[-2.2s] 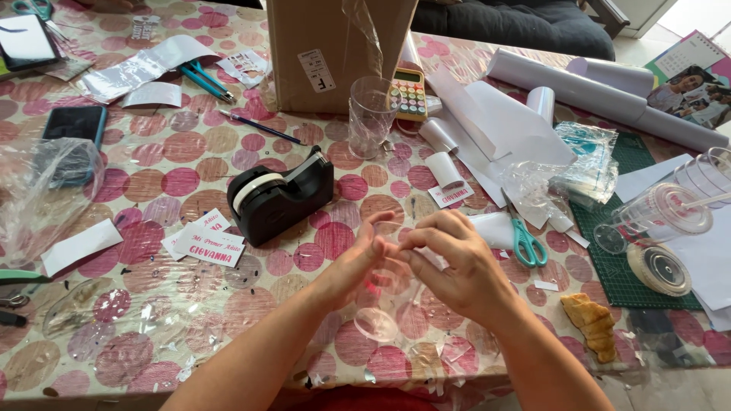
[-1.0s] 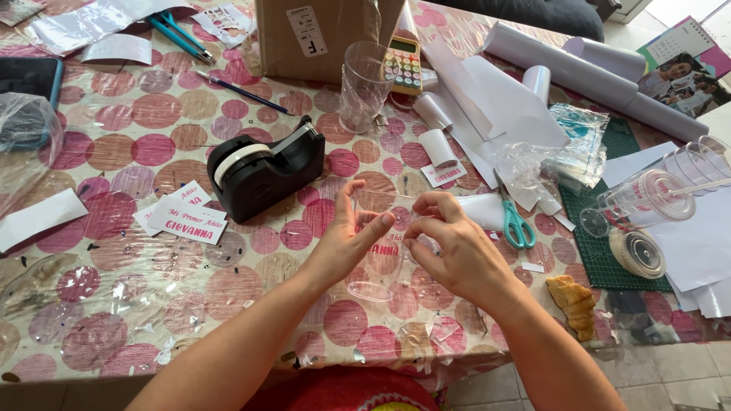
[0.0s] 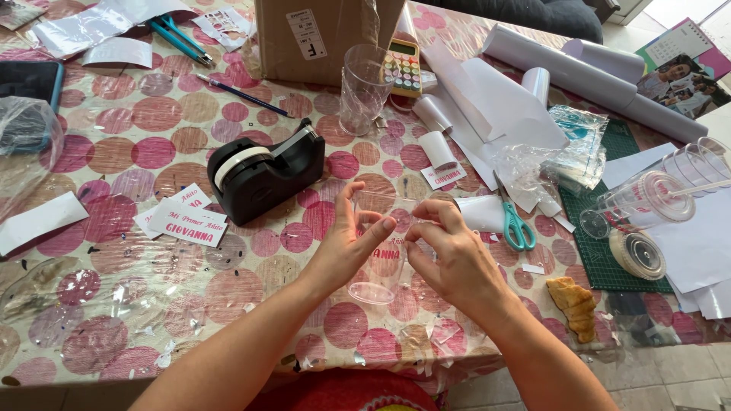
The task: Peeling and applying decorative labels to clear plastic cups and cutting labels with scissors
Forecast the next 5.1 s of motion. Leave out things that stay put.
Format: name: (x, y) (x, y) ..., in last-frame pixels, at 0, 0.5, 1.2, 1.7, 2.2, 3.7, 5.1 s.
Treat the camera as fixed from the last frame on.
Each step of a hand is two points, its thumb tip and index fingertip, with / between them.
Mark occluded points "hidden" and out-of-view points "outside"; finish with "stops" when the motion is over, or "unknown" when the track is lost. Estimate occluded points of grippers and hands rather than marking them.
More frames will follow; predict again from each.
clear plastic cup with pink lettering: (378, 250) (379, 251) (380, 248) (379, 235) (387, 234) (392, 233) outside
left hand: (395, 222)/(364, 185) (393, 223)/(367, 185) (387, 221)/(369, 182) (355, 197)/(355, 171) (365, 206)/(369, 173) (406, 252)/(367, 171) (415, 272)/(415, 218)
right hand: (408, 244)/(413, 243) (412, 241)/(422, 236) (406, 241)/(423, 231) (378, 279)/(416, 213) (398, 282)/(422, 216) (407, 270)/(427, 214) outside

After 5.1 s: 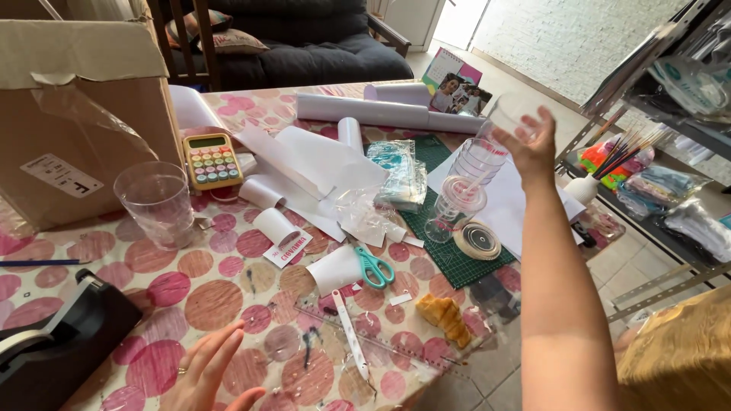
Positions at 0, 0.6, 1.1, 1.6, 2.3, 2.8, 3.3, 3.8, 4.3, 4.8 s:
clear plastic cup with pink lettering: (500, 132) (481, 159) stops
white label with pink lettering: outside outside outside outside outside outside outside outside (238, 408) (259, 394)
left hand: (266, 386)/(236, 333) (266, 396)/(263, 347) (252, 398)/(256, 360) (252, 397)/(258, 361) outside outside outside outside outside/(230, 394) outside/(265, 380)
right hand: (497, 127)/(540, 107) (514, 121)/(534, 103) unknown

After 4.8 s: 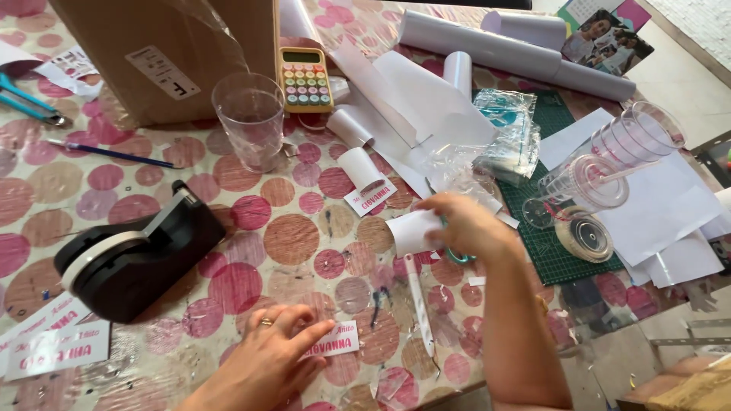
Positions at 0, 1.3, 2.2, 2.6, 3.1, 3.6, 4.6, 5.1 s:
teal-handled scissors: (445, 228) (445, 228) (445, 228) (445, 228) (453, 300) (383, 340) (386, 343) (385, 328)
white transfer tape sheet: (413, 232) (347, 254) (354, 263) (352, 262) (344, 252) (361, 274) stops
left hand: (324, 362)/(333, 326) (341, 304)/(308, 228) (314, 290)/(321, 257) (317, 290)/(322, 259) (308, 286)/(312, 251) (329, 306)/(332, 271) (333, 312)/(339, 275) (334, 313)/(340, 275)
right hand: (433, 233)/(419, 205) (352, 305)/(356, 242) (460, 262)/(456, 247) (464, 249)/(470, 242) (444, 323)/(437, 318) (386, 383)/(376, 376) (387, 379)/(374, 373) (380, 361)/(379, 369)

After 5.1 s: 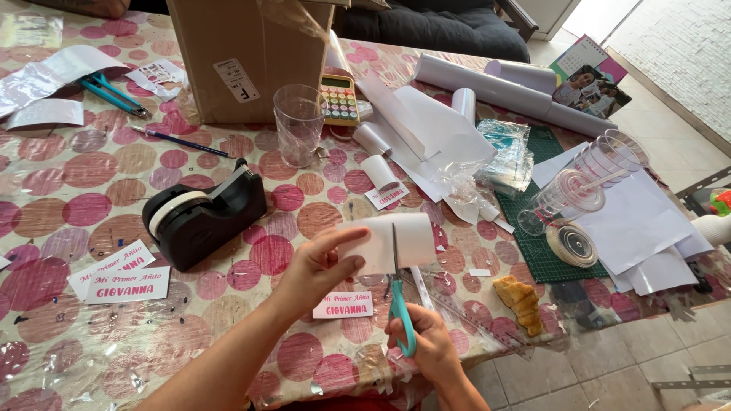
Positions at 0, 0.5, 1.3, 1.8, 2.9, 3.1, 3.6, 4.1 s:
teal-handled scissors: (397, 290) (394, 267) (403, 228) stops
white transfer tape sheet: (383, 242) (366, 236) (353, 235) (351, 234) (342, 309) (341, 308) (344, 304) (384, 263)
small white transfer tape offcut: hidden (405, 229) (382, 218) stops
white craft knife: (421, 289) (421, 289) (445, 227) (449, 212) stops
left hand: (361, 263)/(367, 234) (360, 251)/(365, 222) (349, 248)/(329, 201) (350, 252)/(332, 204) (329, 315)/(329, 275) (329, 316)/(326, 282) (330, 309)/(322, 289) (316, 325)/(330, 308)
right hand: (391, 320)/(389, 330) (388, 294)/(386, 303) (412, 241)/(419, 233) (415, 236)/(428, 225) (356, 305)/(366, 282) (363, 305)/(374, 286) (350, 330)/(346, 279) (388, 281)/(408, 251)

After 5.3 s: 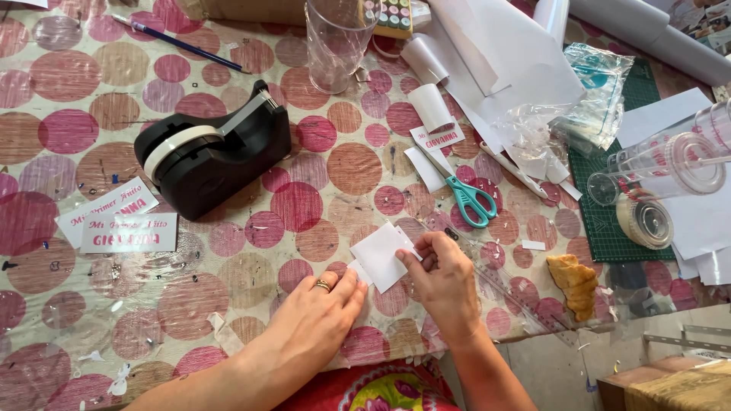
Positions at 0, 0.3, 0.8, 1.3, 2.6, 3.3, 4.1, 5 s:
white label with pink lettering: (360, 271) (361, 271) (363, 272) (397, 265) (398, 274) stops
white transfer tape sheet: (384, 256) (384, 255) (381, 253) (486, 195) (497, 203) stops
small white transfer tape offcut: (428, 168) (428, 168) (428, 168) (428, 168) (428, 168) (428, 168) (430, 167) (399, 218)
small curled white paper: (431, 107) (431, 107) (431, 107) (431, 107) (401, 159) (423, 128) (421, 117) (421, 117)
left hand: (344, 313)/(362, 284) (344, 313)/(362, 283) (358, 303)/(362, 285) (357, 291)/(357, 275) (371, 234)/(372, 197) (366, 238)/(369, 212) (364, 240)/(365, 212) (380, 260)/(378, 217)
right hand: (402, 252)/(417, 250) (401, 252)/(417, 250) (405, 252)/(418, 247) (520, 190)/(522, 185) (428, 171)/(422, 133) (429, 147)/(448, 115) (428, 175)/(437, 145) (425, 209)/(432, 199)

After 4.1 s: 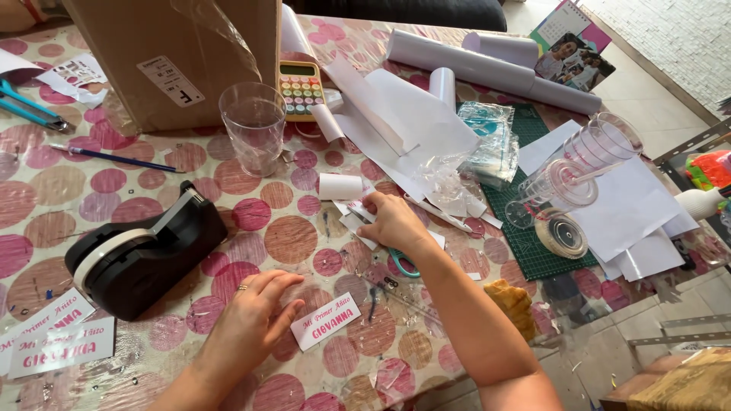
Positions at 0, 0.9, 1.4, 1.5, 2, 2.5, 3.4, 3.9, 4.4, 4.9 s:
small white transfer tape offcut: (360, 226) (333, 279) (330, 314) (330, 318) (331, 321) (330, 322) (307, 324) (308, 329) (313, 330) (310, 335)
left hand: (301, 306)/(300, 279) (314, 323)/(310, 282) (313, 318)/(312, 297) (313, 322)/(313, 300) (311, 319)/(315, 309) (308, 319)/(316, 309) (313, 318)/(320, 298) (313, 319)/(323, 292) (316, 323)/(323, 296) (319, 322)/(325, 294)
right hand: (358, 233)/(363, 205) (355, 266)/(360, 255) (355, 323)/(358, 303) (352, 328)/(357, 303) (346, 333)/(352, 331) (345, 332)/(350, 332) (324, 299)/(319, 291) (315, 298)/(313, 294) (318, 300)/(315, 297) (322, 304)/(314, 297)

